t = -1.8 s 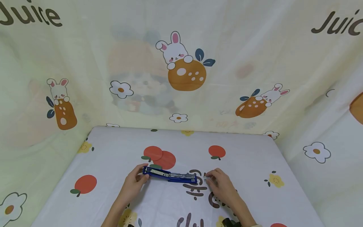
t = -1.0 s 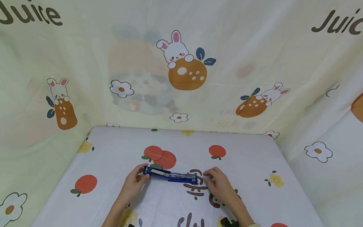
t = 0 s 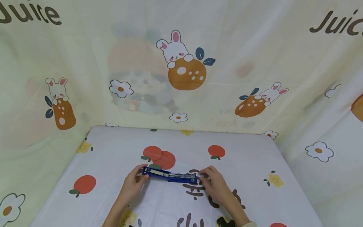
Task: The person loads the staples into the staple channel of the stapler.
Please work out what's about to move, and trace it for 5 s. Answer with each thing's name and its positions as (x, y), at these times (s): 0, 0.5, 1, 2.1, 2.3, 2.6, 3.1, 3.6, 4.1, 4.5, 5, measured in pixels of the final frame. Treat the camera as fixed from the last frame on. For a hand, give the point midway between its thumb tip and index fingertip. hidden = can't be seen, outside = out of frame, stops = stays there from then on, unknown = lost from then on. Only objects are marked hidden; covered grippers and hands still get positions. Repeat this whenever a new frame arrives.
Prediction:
silver strip of staples: (201, 176) (200, 176) (199, 175) (194, 175) (193, 175) stops
right hand: (205, 174) (203, 175) (203, 173) (197, 173) stops

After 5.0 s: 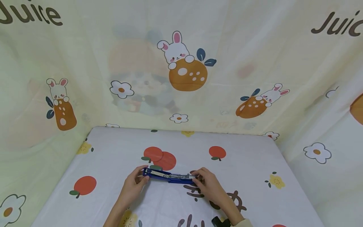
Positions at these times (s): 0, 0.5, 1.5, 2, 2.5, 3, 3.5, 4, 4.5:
left hand: (156, 168) (156, 169) (156, 168) (156, 168) (158, 167) (161, 166) (163, 165) (166, 165) (168, 165)

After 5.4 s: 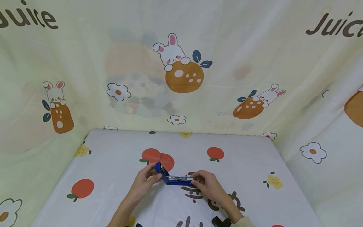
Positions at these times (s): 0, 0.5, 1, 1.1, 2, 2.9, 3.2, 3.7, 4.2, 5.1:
blue stapler: (173, 178) (173, 178) (175, 177) (175, 177) (176, 177) (178, 177) (178, 177) (179, 177) stops
left hand: (168, 167) (168, 167) (171, 167) (172, 167) (176, 168) (178, 168) (179, 168) (181, 169) (184, 170) (186, 171)

